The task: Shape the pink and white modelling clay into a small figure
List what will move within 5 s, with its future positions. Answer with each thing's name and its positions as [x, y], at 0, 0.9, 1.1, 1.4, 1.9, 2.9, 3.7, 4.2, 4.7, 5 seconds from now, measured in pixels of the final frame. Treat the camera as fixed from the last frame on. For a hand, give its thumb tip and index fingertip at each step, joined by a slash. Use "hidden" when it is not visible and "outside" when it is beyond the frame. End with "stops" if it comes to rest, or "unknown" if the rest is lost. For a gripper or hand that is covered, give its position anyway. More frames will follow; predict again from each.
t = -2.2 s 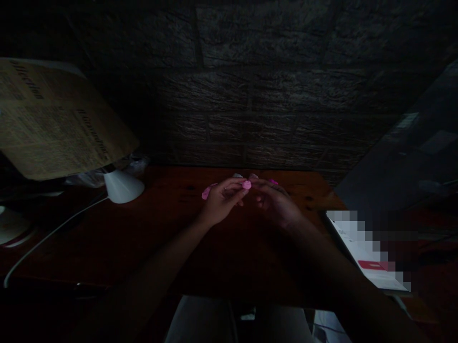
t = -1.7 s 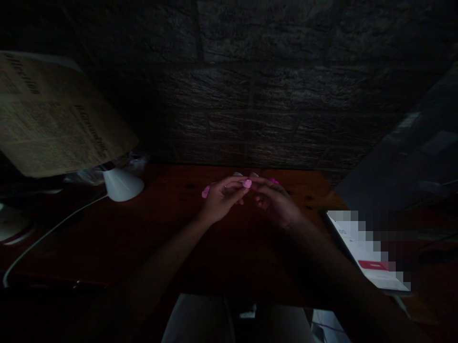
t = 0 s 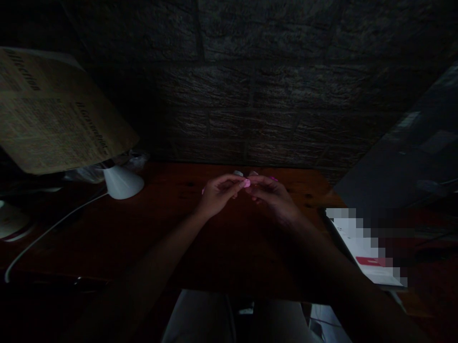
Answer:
small round pink clay piece: [247, 183] [244, 186] [243, 188] [243, 188] [246, 186] [262, 179] [254, 185] [253, 184] [251, 187] [243, 194]
long pink clay lump: [207, 191] [207, 191] [207, 191] [207, 191] [207, 191] [207, 191] [207, 191] [207, 191] [214, 186] [216, 184]
left hand: [246, 186]/[245, 184] [246, 186]/[245, 184] [244, 185]/[244, 180] [242, 183]/[244, 181] [242, 182]/[244, 182] [268, 249]/[261, 248] [274, 284]/[259, 299] outside [227, 177]/[222, 167] [222, 189]/[222, 185]
right hand: [246, 192]/[245, 182] [244, 192]/[244, 184] [244, 192]/[244, 184] [245, 192]/[244, 184] [247, 190]/[248, 182] [258, 181]/[258, 175] [253, 182]/[253, 180] [252, 184]/[252, 179] [249, 190]/[250, 185] [244, 199]/[243, 197]

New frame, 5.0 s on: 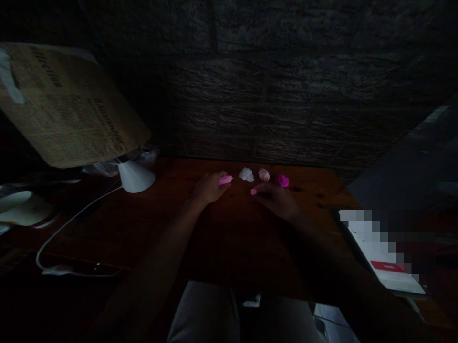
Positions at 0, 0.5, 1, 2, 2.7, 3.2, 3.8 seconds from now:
long pink clay lump: [225, 180] [238, 181] [248, 185] [245, 180] [249, 185] stops
left hand: [231, 186]/[230, 181] [246, 184]/[247, 178] [255, 190]/[258, 177] [257, 183]/[257, 178] [258, 184]/[259, 182] [256, 178]/[259, 186] [263, 192]/[261, 183]
right hand: [253, 196]/[252, 195] [258, 196]/[258, 188] [257, 185]/[254, 182] [259, 188]/[256, 176] [258, 188]/[254, 184] [256, 194]/[253, 181] [261, 184]/[257, 182]

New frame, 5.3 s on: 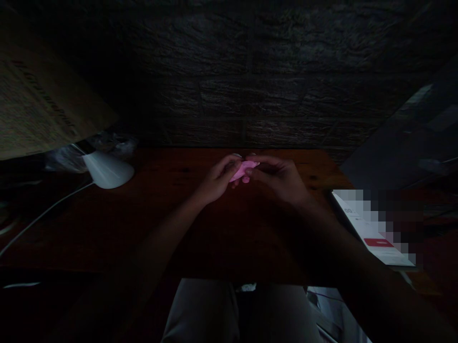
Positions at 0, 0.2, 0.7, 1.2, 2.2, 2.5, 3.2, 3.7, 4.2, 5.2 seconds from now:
long pink clay lump: [243, 170] [239, 167] [239, 172] [239, 165] [240, 171] [241, 172] [239, 170] [238, 170] [235, 172] [229, 165]
left hand: [243, 161]/[246, 165] [247, 170]/[248, 160] [246, 174]/[250, 163] [245, 165]/[246, 164] [248, 172]/[248, 165] [245, 165]/[244, 173] [247, 174]/[247, 164] [246, 177]/[245, 164] [246, 178]/[245, 165] [240, 169]/[242, 162]
right hand: [246, 173]/[243, 161] [249, 166]/[247, 163] [249, 165]/[246, 167] [248, 168]/[244, 159] [249, 165]/[245, 167] [245, 175]/[240, 169] [247, 170]/[243, 169] [245, 174]/[241, 171] [245, 172]/[243, 178] [244, 166]/[240, 170]

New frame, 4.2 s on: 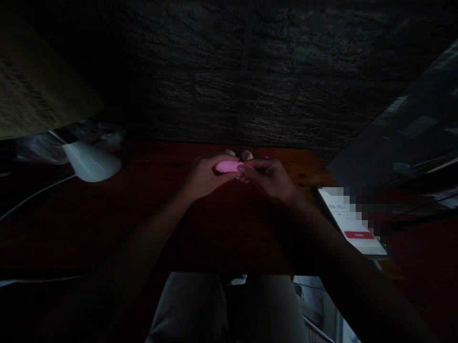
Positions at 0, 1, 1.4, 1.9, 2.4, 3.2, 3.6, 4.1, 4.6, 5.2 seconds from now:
long pink clay lump: [229, 167] [223, 160] [208, 157] [218, 168] stops
small oval pink clay piece: hidden [249, 163] [250, 156] [243, 160] [237, 165] [231, 158] [235, 165] [236, 160] [237, 164] [239, 166]
left hand: [239, 174]/[239, 161] [233, 165]/[236, 158] [216, 156]/[216, 155] [241, 175]/[238, 152] [242, 176]/[242, 158] [237, 161]/[236, 158] [244, 169]/[244, 159] [243, 169]/[240, 156] [243, 168]/[242, 158] [245, 174]/[243, 161]
right hand: [238, 168]/[236, 174] [238, 162]/[234, 166] [253, 148]/[249, 159] [243, 160]/[240, 157] [237, 164]/[237, 159] [239, 158]/[237, 161] [239, 162]/[238, 159] [241, 166]/[241, 155] [242, 162]/[241, 155] [243, 161]/[242, 156]

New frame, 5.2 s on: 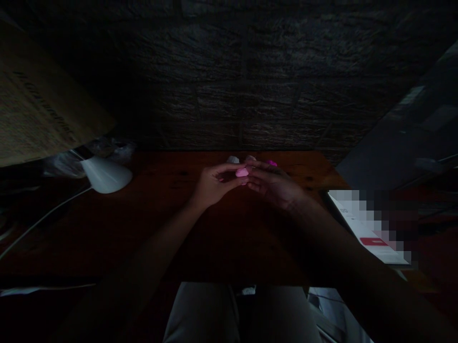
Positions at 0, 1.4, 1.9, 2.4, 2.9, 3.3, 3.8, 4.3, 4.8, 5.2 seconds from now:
small oval pink clay piece: [242, 172] [246, 169] [244, 172] [245, 171] [245, 177] [244, 168] [223, 159] [223, 162] [236, 172] [235, 194]
left hand: [248, 180]/[246, 168] [247, 169]/[250, 174] [246, 169]/[250, 174] [249, 172]/[254, 177] [248, 166]/[254, 183] [249, 170]/[252, 175] [228, 152]/[229, 160] [233, 167]/[227, 165] [234, 156]/[241, 171] [224, 182]/[225, 176]
right hand: [245, 168]/[245, 162] [245, 166]/[242, 163] [245, 166]/[242, 171] [246, 170]/[239, 172] [245, 165]/[242, 177] [246, 164]/[241, 166] [244, 162]/[239, 163] [241, 168]/[240, 167] [235, 177]/[234, 170] [234, 200]/[233, 197]

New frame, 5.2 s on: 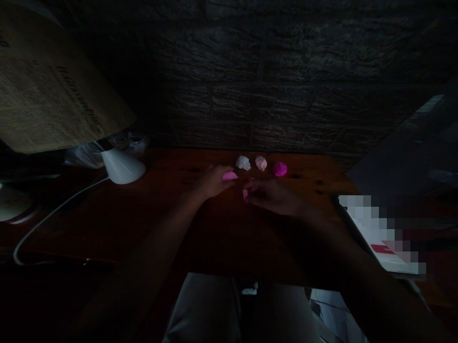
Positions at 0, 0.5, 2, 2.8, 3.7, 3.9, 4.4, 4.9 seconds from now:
long pink clay lump: [229, 176] [246, 172] [243, 172] [240, 175] [213, 165] [216, 168] [218, 167] [221, 167]
small pink clay strip: hidden hidden hidden [258, 179] [251, 187] [252, 190] [254, 179] [255, 174]
left hand: [234, 181]/[235, 175] [253, 179]/[252, 166] [245, 178]/[250, 167] [250, 177]/[251, 174] [218, 165]/[217, 162] [225, 170]/[222, 163] [257, 177]/[258, 164] [261, 180]/[261, 169]
right hand: [245, 199]/[242, 196] [251, 174]/[247, 172] [246, 182]/[242, 167] [249, 180]/[241, 178] [242, 192]/[239, 191] [242, 196]/[240, 191] [251, 175]/[249, 181] [259, 157]/[245, 175]

